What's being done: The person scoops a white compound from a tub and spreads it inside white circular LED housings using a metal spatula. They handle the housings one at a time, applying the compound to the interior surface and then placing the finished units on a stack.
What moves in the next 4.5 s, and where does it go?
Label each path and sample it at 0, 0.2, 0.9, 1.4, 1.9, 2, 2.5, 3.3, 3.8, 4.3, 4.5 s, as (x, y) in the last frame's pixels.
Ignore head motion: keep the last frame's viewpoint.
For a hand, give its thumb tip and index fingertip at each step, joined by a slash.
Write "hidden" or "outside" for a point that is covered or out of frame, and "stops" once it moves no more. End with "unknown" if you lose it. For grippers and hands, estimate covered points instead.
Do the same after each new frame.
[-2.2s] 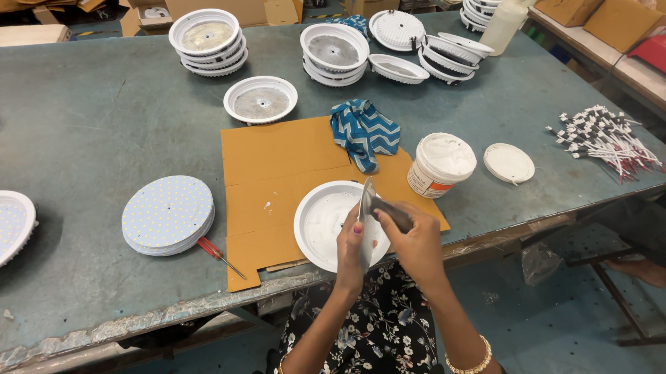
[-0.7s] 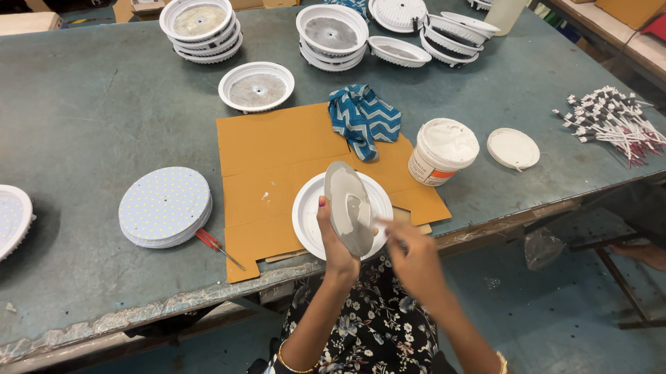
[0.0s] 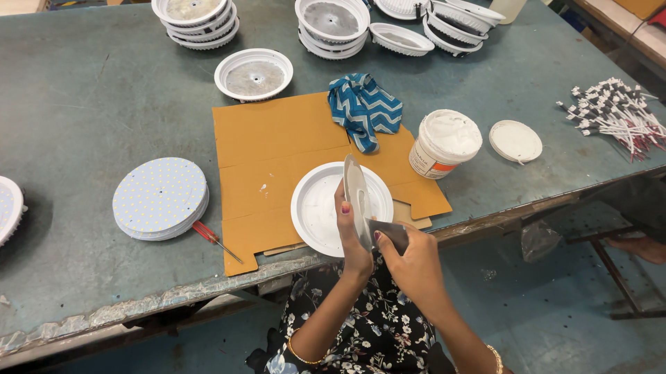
metal spatula: (387, 234) (389, 227) (378, 226) (360, 243) (377, 234) (376, 235) (357, 192) (351, 200) (358, 222) (375, 196) (365, 224)
round LED board with metal back: (357, 204) (354, 200) (347, 208) (343, 208) (345, 203) (345, 202) (349, 206) (346, 211) (344, 211) (347, 217) (333, 214)
left hand: (343, 205)/(349, 177) (342, 205)/(346, 174) (314, 212)/(343, 192) (308, 213)/(340, 194) (327, 215)/(339, 181) (331, 216)/(339, 178) (324, 209)/(347, 189) (313, 206)/(342, 191) (308, 207)/(338, 189) (302, 209)/(330, 188) (288, 211)/(317, 188)
right hand: (379, 235)/(381, 227) (382, 229)/(382, 222) (379, 227)/(366, 216) (370, 244)/(357, 230) (370, 232)/(370, 230) (369, 234)/(370, 232) (364, 201)/(351, 184) (364, 215)/(345, 193) (368, 233)/(352, 213) (381, 204)/(367, 187) (376, 235)/(359, 216)

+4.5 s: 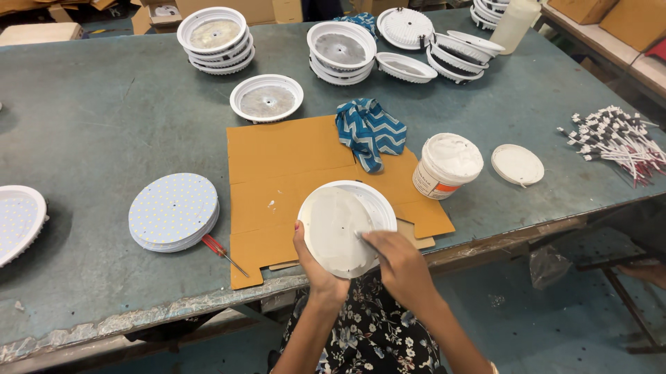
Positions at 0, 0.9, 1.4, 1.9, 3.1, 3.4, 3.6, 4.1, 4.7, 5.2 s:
metal spatula: (369, 241) (407, 199) (420, 201) (427, 199) hidden hidden (425, 197) (418, 205) (405, 196) (455, 140)
round LED board with metal back: (338, 231) (335, 205) (349, 225) (347, 226) outside outside stops
white round LED housing: (348, 225) (348, 225) (348, 225) (348, 225) outside outside stops
white round LED housing: (266, 99) (266, 99) (266, 99) (266, 99) (266, 99) (266, 99) (266, 99) (264, 92) (315, 199) (329, 230)
left hand: (295, 227)/(324, 206) (347, 228)/(338, 193) (367, 234)/(347, 197) (309, 236)/(304, 220) outside (45, 174)/outside (182, 117)/(177, 109) (277, 100)/(261, 98) (318, 233)/(305, 223) (283, 258)/(278, 251)
right hand: (380, 252)/(363, 233) (407, 200)/(406, 195) (420, 201)/(418, 197) (426, 199)/(434, 197) unknown

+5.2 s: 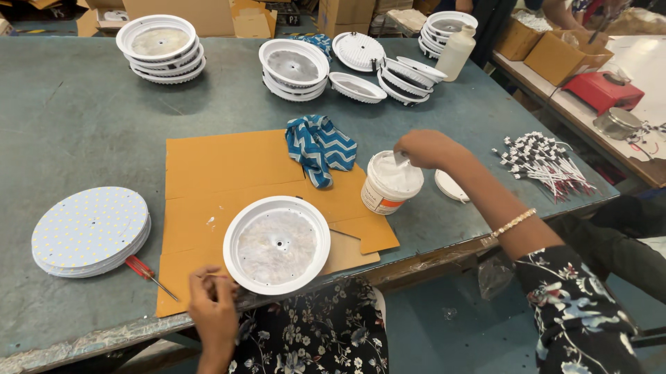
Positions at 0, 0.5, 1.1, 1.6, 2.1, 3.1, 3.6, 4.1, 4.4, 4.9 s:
metal spatula: (402, 157) (400, 165) (403, 166) (406, 154) (360, 184) (309, 246) (314, 208) (289, 234) (301, 275) (327, 252)
white round LED housing: (277, 245) (277, 245) (277, 245) (283, 244) (290, 244) (291, 244) (301, 246) (308, 238) stops
left hand: (226, 277)/(220, 270) (214, 268)/(207, 259) (216, 268)/(209, 259) (233, 235)/(224, 228) (251, 225)/(246, 223) (250, 220)/(257, 213) (273, 221)/(274, 206) (281, 209)/(287, 197) (276, 206)/(283, 196) (283, 211)/(286, 198)
right hand: (412, 159)/(398, 155) (411, 170)/(408, 167) (406, 176)/(398, 154) (404, 154)/(405, 148) (369, 187)/(366, 174) (322, 251)/(310, 240) (311, 205)/(315, 211) (297, 242)/(283, 227) (326, 276)/(294, 270) (333, 257)/(326, 245)

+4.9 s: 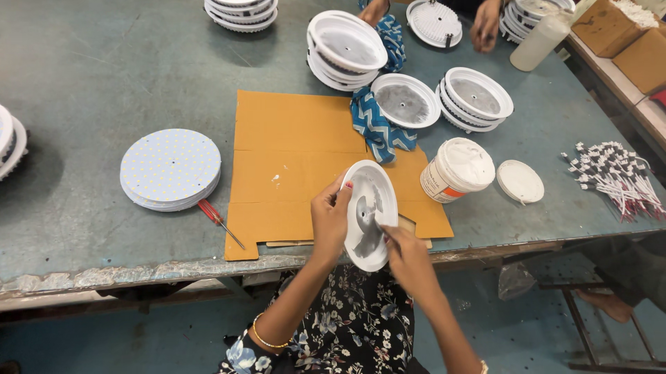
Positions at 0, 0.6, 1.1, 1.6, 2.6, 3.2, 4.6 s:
metal spatula: (383, 231) (384, 213) (475, 165) (468, 155) (414, 177) (356, 208) (374, 183)
white round LED housing: (367, 215) (361, 215) (338, 210) (338, 211) (342, 210) (345, 211) (352, 209)
left hand: (351, 184)/(353, 171) (341, 198)/(342, 183) (299, 190)/(305, 181) (298, 191)/(305, 181) (303, 192)/(309, 182) (305, 192)/(310, 181) (304, 189)/(315, 181)
right hand: (389, 238)/(382, 224) (390, 216)/(387, 210) (478, 170)/(469, 161) (461, 161)/(469, 144) (427, 175)/(424, 167) (367, 222)/(357, 206) (372, 189)/(376, 191)

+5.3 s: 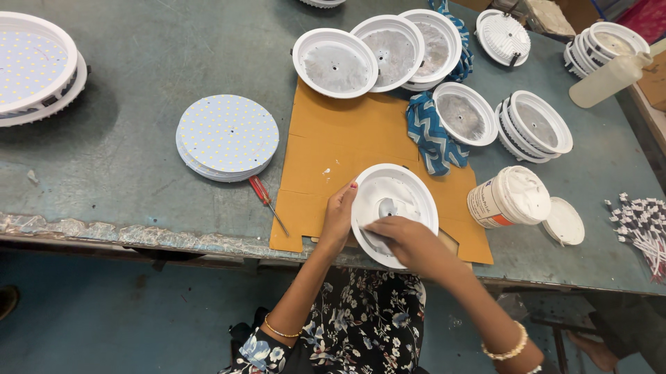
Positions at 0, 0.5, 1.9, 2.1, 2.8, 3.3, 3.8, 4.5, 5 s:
metal spatula: (375, 237) (370, 227) (383, 216) (391, 240) (414, 223) (409, 246) (402, 204) (364, 201) (435, 230)
right hand: (387, 239)/(368, 224) (384, 229)/(366, 216) (389, 224)/(376, 210) (400, 247)/(386, 232) (412, 231)/(408, 224) (416, 250)/(408, 234) (407, 217)/(401, 196) (374, 211)/(362, 199) (432, 239)/(415, 223)

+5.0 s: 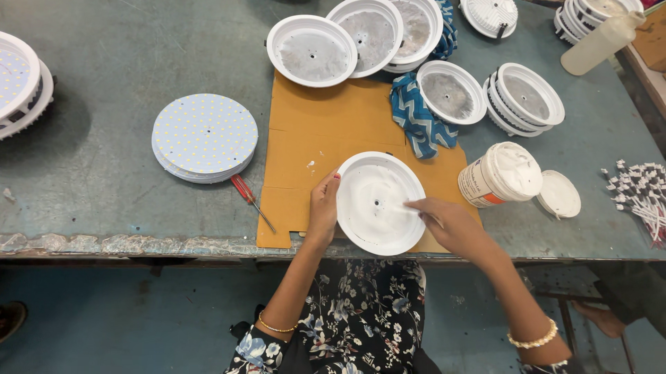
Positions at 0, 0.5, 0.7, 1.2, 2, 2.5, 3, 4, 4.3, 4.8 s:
metal spatula: (425, 214) (349, 216) (396, 180) (391, 194) (544, 161) (508, 162) (506, 157) (523, 159) (458, 179) (403, 218)
round LED board with metal back: (205, 133) (205, 133) (205, 133) (205, 133) (205, 133) (198, 135) (197, 112) (391, 199) (425, 205) (411, 213)
left hand: (336, 177)/(350, 169) (335, 177)/(349, 170) (335, 177)/(347, 169) (333, 176)/(345, 169) (259, 134)/(196, 87) (244, 143)/(203, 95) (222, 98)/(192, 70) (331, 165)/(368, 157) (366, 172)/(411, 167) (358, 186)/(392, 178)
right hand: (422, 223)/(404, 208) (360, 227)/(353, 203) (396, 190)/(390, 173) (390, 207)/(383, 195) (541, 171)/(540, 145) (505, 168)/(508, 148) (501, 163)/(511, 147) (530, 159)/(523, 149) (470, 190)/(461, 174) (408, 240)/(403, 210)

